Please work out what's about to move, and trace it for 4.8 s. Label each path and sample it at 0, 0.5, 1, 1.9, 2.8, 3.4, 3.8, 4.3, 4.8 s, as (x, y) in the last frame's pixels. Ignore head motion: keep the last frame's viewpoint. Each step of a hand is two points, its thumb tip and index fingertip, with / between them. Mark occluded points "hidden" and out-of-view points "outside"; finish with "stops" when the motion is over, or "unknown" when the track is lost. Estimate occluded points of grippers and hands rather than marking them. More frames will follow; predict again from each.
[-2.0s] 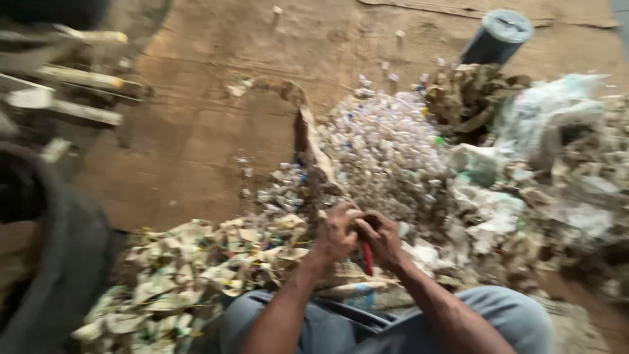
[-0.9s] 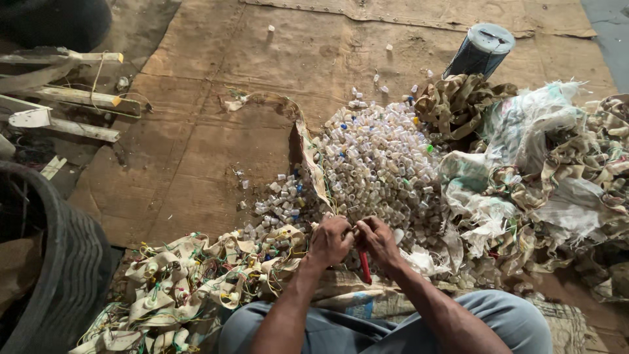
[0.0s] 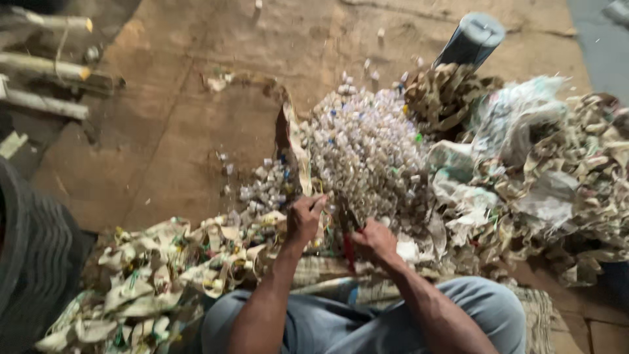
red-handled wire stripper pliers: (352, 226) (353, 213) (336, 225) (350, 222) hidden hidden hidden (366, 239) (366, 239)
long beige fabric strip with wires: (302, 165) (302, 165) (301, 166) (300, 166) (316, 173) (316, 173) (314, 176) (310, 170) (308, 169)
left hand: (325, 200)/(324, 194) (315, 194)/(312, 190) (319, 198)/(317, 194) (310, 195)/(309, 193) (341, 230)/(343, 232) (341, 218)/(339, 210) (336, 215)/(336, 208) (331, 210)/(332, 208) (345, 226)/(341, 206)
right hand: (355, 235)/(368, 232) (356, 229)/(353, 234) (341, 240)/(346, 248) (347, 227)/(352, 241) (351, 211)/(344, 217) (345, 212)/(337, 215) (340, 224)/(342, 207) (334, 224)/(337, 214) (347, 213)/(341, 218)

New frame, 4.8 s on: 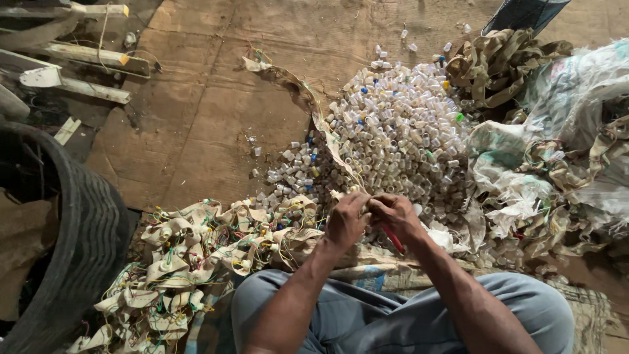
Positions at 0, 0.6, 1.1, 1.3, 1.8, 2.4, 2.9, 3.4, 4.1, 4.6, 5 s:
red-handled wire stripper pliers: (389, 234) (389, 234) (389, 234) (385, 215) (389, 201) (358, 216) (361, 213) (361, 214) (362, 210) (377, 205) (390, 200)
left hand: (370, 214)/(367, 193) (371, 209)/(367, 198) (364, 201)/(364, 197) (355, 196)/(354, 192) (335, 186)/(333, 182) (335, 183)/(332, 179) (338, 184)/(334, 181) (340, 185)/(337, 183) (341, 184)/(338, 181) (331, 180)/(330, 179) (309, 176)/(312, 179)
right hand: (373, 201)/(367, 206) (383, 190)/(381, 197) (386, 189)/(382, 186) (380, 222)/(390, 202) (390, 209)/(389, 216) (369, 242)/(367, 236) (368, 240)/(370, 231) (369, 239)/(371, 229) (358, 229)/(362, 232) (371, 214)/(375, 220) (385, 211)/(388, 216)

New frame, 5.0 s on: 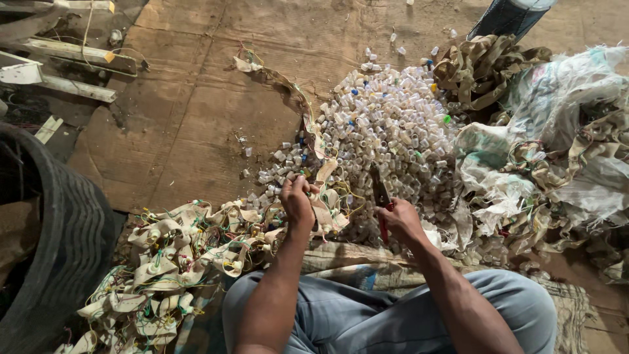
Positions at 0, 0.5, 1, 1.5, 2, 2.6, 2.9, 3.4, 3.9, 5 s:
red-handled wire stripper pliers: (381, 199) (380, 199) (383, 203) (382, 215) (395, 215) (395, 215) (395, 215) (395, 215) hidden (383, 212)
long beige fabric strip with wires: (321, 158) (321, 154) (324, 156) (323, 154) (331, 165) (338, 173) (338, 174) (340, 172) (333, 170) (311, 167)
left hand: (301, 175)/(304, 178) (307, 179)/(309, 180) (314, 180)/(317, 182) (314, 179)/(319, 180) (350, 197)/(353, 193) (337, 189)/(334, 183) (335, 188)/(331, 180) (352, 202)/(354, 192) (351, 199)/(349, 183) (342, 192)/(339, 190)
right hand: (377, 209)/(380, 214) (378, 207)/(390, 202) (379, 207)/(394, 201) (376, 202)/(388, 188) (350, 210)/(350, 203) (370, 201)/(357, 199) (352, 212)/(349, 216) (355, 210)/(356, 186) (365, 197)/(358, 193) (381, 213)/(393, 198)

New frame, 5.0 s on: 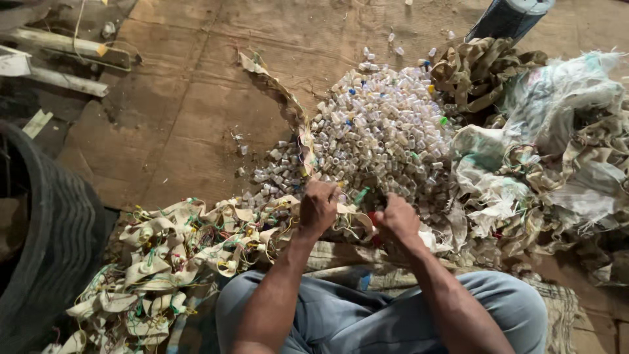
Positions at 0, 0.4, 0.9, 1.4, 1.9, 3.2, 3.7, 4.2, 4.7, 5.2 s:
red-handled wire stripper pliers: (378, 209) (374, 194) (405, 175) (348, 211) (348, 213) (383, 199) (394, 230) stops
long beige fabric strip with wires: (309, 162) (302, 159) (301, 158) (303, 157) (302, 160) (304, 161) (326, 164) (341, 174) (334, 169) (333, 177)
left hand: (339, 188)/(336, 186) (331, 184)/(327, 176) (329, 182)/(325, 176) (330, 182)/(326, 175) (332, 184)/(329, 180) (324, 181)/(323, 178) (366, 202)/(367, 196) (347, 190)/(348, 195) (342, 189)/(336, 190) (355, 194)/(351, 192)
right hand: (376, 210)/(388, 195) (377, 205)/(374, 200) (400, 185)/(399, 194) (358, 240)/(355, 230) (357, 234)/(357, 223) (377, 206)/(381, 214) (356, 211)/(355, 189) (361, 213)/(353, 202) (368, 209)/(374, 185) (361, 200)/(356, 196)

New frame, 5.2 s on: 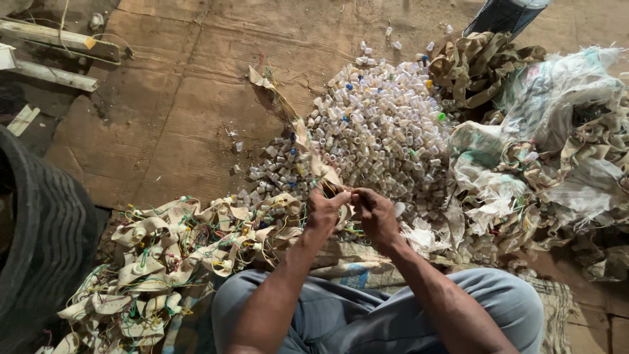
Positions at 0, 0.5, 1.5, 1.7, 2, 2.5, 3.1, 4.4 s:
red-handled wire stripper pliers: (383, 229) (383, 229) (372, 187) (366, 201) (341, 214) (341, 212) stops
long beige fabric strip with wires: (327, 174) (327, 175) (296, 174) (296, 173) (296, 173) (301, 170) (303, 168) (305, 165)
left hand: (350, 191)/(346, 189) (348, 196)/(342, 189) (316, 179)/(314, 181) (318, 178)/(312, 179) (318, 177)/(310, 174) (316, 182)/(312, 191) (313, 180)/(307, 180) (313, 180)/(309, 177)
right hand: (356, 197)/(351, 193) (360, 191)/(353, 192) (372, 198)/(374, 199) (364, 212)/(364, 194) (355, 238)/(346, 221) (357, 237)/(351, 227) (354, 223)/(352, 227) (352, 227)/(345, 214)

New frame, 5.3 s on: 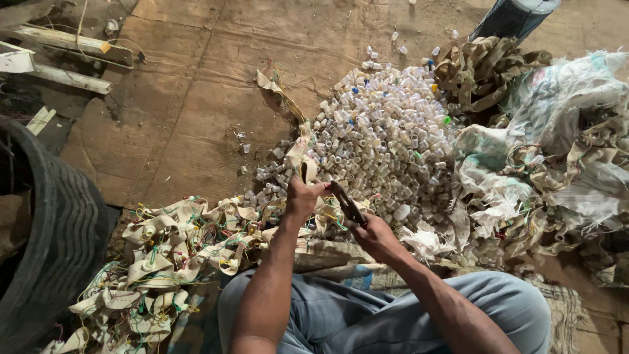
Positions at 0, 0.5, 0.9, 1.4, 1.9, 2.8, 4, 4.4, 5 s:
red-handled wire stripper pliers: (350, 209) (374, 206) (379, 220) (381, 239) (381, 239) (381, 239) (392, 193) (365, 209) (357, 210)
long beige fabric strip with wires: (310, 169) (317, 174) (329, 175) (342, 179) (340, 180) (341, 183) (318, 178) stops
left hand: (323, 181)/(319, 176) (325, 187)/(325, 179) (331, 198)/(330, 193) (355, 202)/(341, 192) (355, 199)/(341, 187) (359, 202)/(341, 177) (333, 187)/(316, 173) (323, 183)/(306, 165) (322, 186)/(310, 165)
right hand: (350, 223)/(348, 225) (370, 213)/(373, 220) (376, 199)/(385, 191) (362, 199)/(357, 194) (364, 195)/(358, 202) (367, 196)/(360, 193) (389, 205)/(390, 209) (366, 225)/(371, 226) (367, 229)/(372, 223)

